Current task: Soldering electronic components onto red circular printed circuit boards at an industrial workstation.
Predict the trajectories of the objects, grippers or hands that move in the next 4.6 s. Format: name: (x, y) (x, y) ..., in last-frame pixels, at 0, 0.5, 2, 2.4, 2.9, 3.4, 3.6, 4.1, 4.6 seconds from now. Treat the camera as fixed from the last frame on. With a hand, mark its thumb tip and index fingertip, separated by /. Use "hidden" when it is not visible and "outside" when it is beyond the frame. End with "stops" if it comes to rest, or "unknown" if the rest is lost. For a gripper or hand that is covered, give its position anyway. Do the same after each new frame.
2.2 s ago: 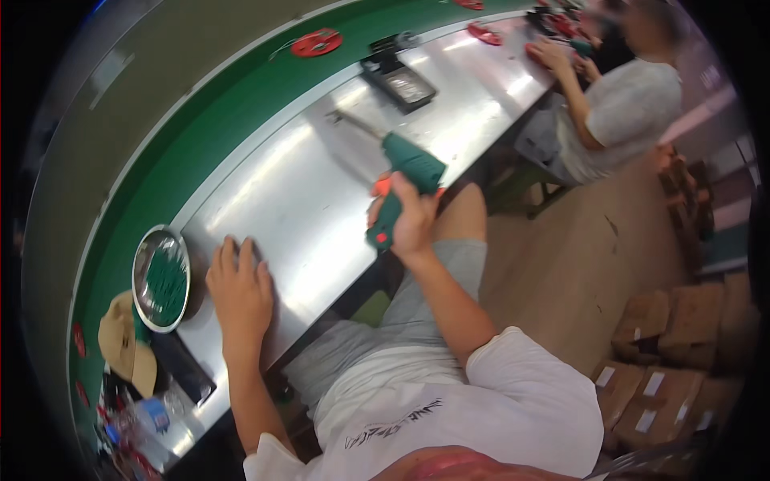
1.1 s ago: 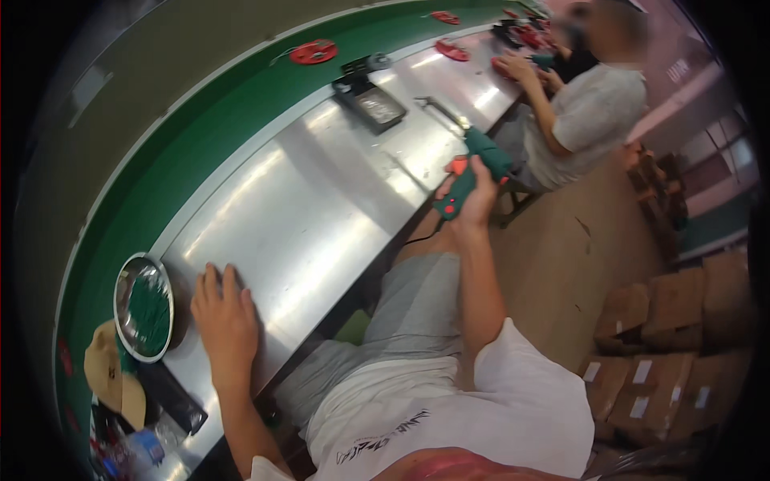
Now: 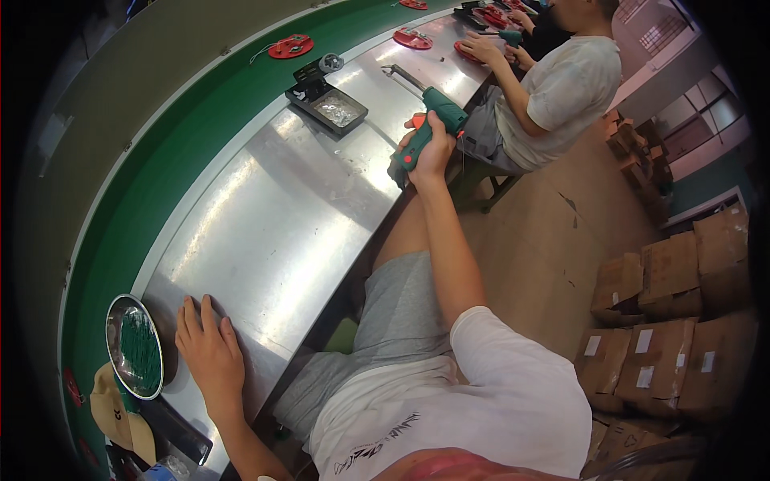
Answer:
green soldering gun: (439, 114) (436, 140) (372, 148) (365, 151) (366, 152) (380, 154) (357, 150) (376, 150) (371, 153)
red circular circuit board: (73, 387) (73, 387) (73, 387) (73, 387) (73, 387) (70, 320) (75, 336) (164, 332) (200, 344)
left hand: (218, 322)/(201, 298) (217, 326)/(198, 302) (233, 304)/(209, 289) (233, 306)/(211, 295) (64, 308)/(65, 314) (75, 313)/(72, 324) (66, 340)/(70, 344) (153, 286)/(154, 294) (136, 344)/(131, 336)
right hand: (433, 112)/(419, 120) (423, 139)/(408, 141) (362, 161)/(346, 161) (356, 164)/(341, 167) (357, 166)/(343, 167) (373, 167)/(356, 167) (350, 164)/(336, 166) (369, 165)/(350, 165) (363, 168)/(344, 168)

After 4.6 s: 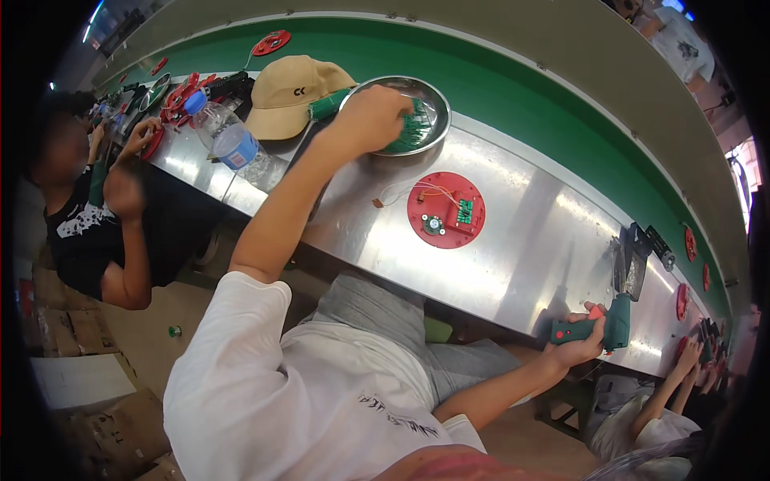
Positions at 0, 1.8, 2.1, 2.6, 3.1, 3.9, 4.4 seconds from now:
green soldering gun: (616, 322) (530, 303) (534, 299) (551, 305) (547, 306) (535, 308) (547, 306)
left hand: (398, 120)/(402, 113) (444, 216)/(449, 209) (444, 218)/(449, 211) (445, 218)/(448, 212) (434, 204)/(444, 183) (444, 220)/(450, 214) (444, 220)/(449, 213)
right hand: (605, 320)/(599, 303) (501, 315)/(515, 287) (507, 315)/(518, 288) (525, 319)/(540, 286) (519, 315)/(535, 289) (505, 321)/(517, 294) (514, 317)/(528, 289)

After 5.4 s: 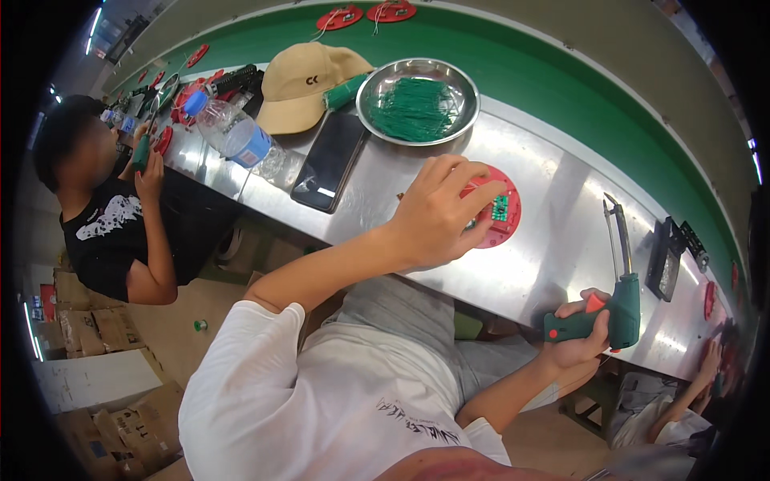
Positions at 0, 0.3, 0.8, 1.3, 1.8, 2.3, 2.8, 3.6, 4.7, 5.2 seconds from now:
green soldering gun: (623, 310) (628, 314) (626, 318) (626, 322) (626, 320) (629, 311) (629, 313) (629, 312) (560, 322) (582, 325)
red circular circuit board: (484, 206) (483, 220) (688, 189) stops
red circular circuit board: (339, 18) (339, 18) (339, 18) (383, 14) (524, 21) (476, 213) stops
left hand: (486, 219)/(500, 190) (487, 226)/(518, 196) (436, 21)/(419, 10) (380, 19)/(364, 16) (506, 14)/(492, 19) (480, 187)/(475, 184) (412, 109)/(408, 106) (410, 93)/(408, 87) (467, 219)/(471, 212) (467, 218)/(467, 212)
right hand: (610, 311)/(601, 290) (615, 313)/(602, 293) (616, 316)/(604, 296) (613, 320)/(602, 303) (615, 316)/(604, 298) (616, 306)/(605, 287) (618, 311)/(605, 291) (617, 311)/(603, 290) (531, 335)/(547, 301) (553, 337)/(569, 300)

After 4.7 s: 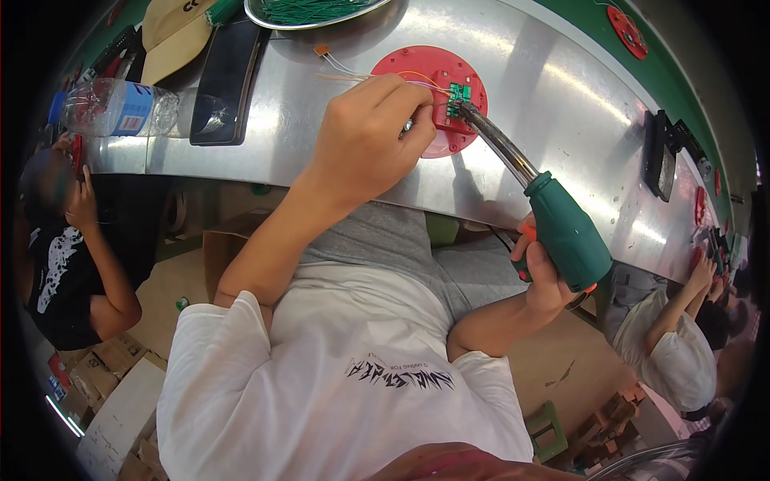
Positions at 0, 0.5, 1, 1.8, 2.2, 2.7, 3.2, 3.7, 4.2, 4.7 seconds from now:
green soldering gun: (565, 230) (592, 235) (585, 235) (567, 225) (575, 223) (617, 234) (625, 235) (638, 228) (621, 237) (620, 235)
red circular circuit board: (430, 101) (430, 101) (430, 101) (430, 101) (430, 101) (430, 101) (430, 101) (454, 91) (444, 154) outside
left hand: (425, 108)/(429, 97) (424, 107)/(424, 99) (425, 107)/(425, 100) (426, 106)/(435, 97) (429, 108)/(439, 95) (427, 107)/(438, 96) (423, 111)/(437, 96) (435, 103)/(446, 56) (406, 167)/(449, 119) (451, 100)/(484, 77)
right hand: (532, 247)/(546, 203) (559, 251)/(571, 202) (551, 247)/(570, 201) (534, 241)/(548, 195) (546, 243)/(554, 199) (592, 245)/(592, 205) (607, 233)/(611, 203) (621, 226)/(611, 199) (610, 231)/(607, 212) (607, 224)/(607, 207)

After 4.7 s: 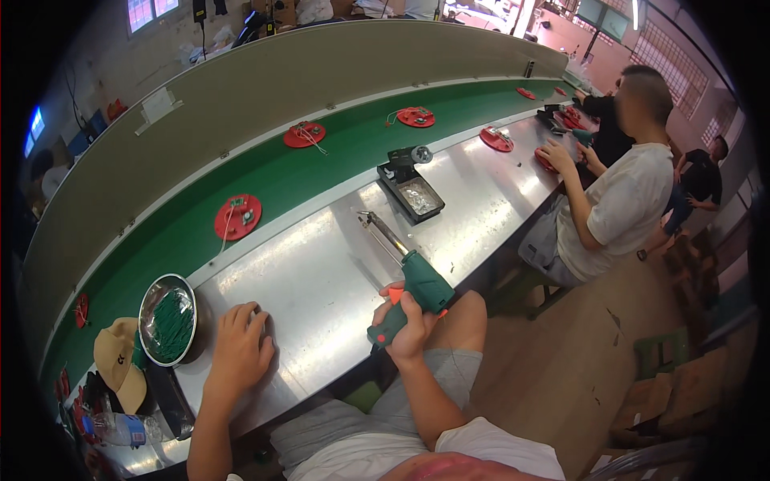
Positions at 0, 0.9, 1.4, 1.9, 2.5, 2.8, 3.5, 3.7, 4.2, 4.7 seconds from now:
green soldering gun: (425, 283) (434, 259) (388, 292) (396, 263) (403, 251) (402, 268) (426, 240) (429, 240) (432, 245) (426, 247)
left hand: (265, 341)/(263, 316) (279, 331)/(271, 320) (275, 326)/(268, 321) (271, 324)/(265, 322) (273, 322)/(267, 320) (280, 318)/(273, 314) (284, 310)/(279, 304) (286, 309)/(280, 302) (283, 314)/(276, 307) (281, 316)/(275, 311)
right hand: (406, 294)/(396, 285) (418, 264)/(398, 262) (405, 275)/(385, 274) (408, 276)/(383, 275) (398, 254)/(385, 260) (404, 260)/(382, 261) (412, 242)/(397, 242) (415, 241)/(401, 240) (419, 248)/(403, 246) (415, 250)/(399, 246)

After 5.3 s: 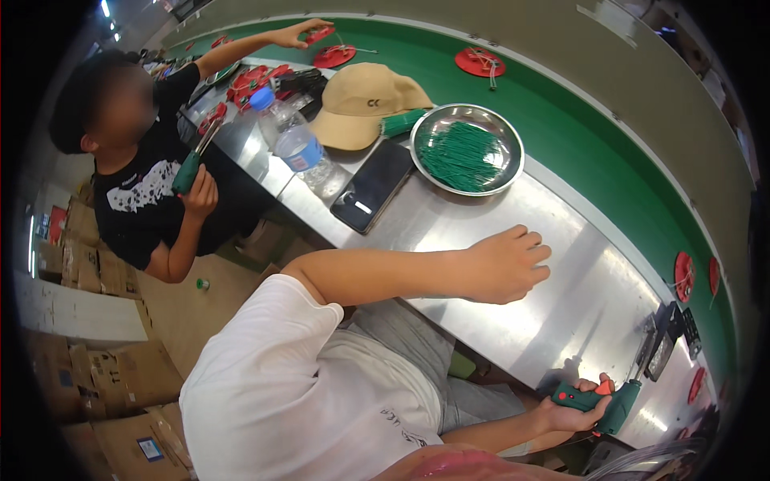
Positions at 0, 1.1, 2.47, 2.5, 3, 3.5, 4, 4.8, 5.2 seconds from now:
green soldering gun: (617, 406) (615, 405) (616, 412) (617, 412) (619, 409) (619, 408) (614, 408) (555, 403) (558, 401)
red circular circuit board: (480, 63) (509, 71) (514, 279) stops
left hand: (522, 287)/(534, 274) (538, 88)/(524, 74) (523, 270)/(530, 262) (524, 270)/(532, 259) (522, 198)/(525, 177) (471, 161)/(468, 156) (494, 151)/(493, 145) (512, 293)/(514, 288) (513, 291)/(516, 286)
right hand: (611, 398)/(609, 376) (608, 395)/(608, 376) (608, 400)/(606, 375) (609, 400)/(607, 375) (612, 401)/(608, 377) (612, 401)/(609, 377) (602, 400)/(604, 377) (527, 404)/(548, 383) (531, 406)/(550, 381)

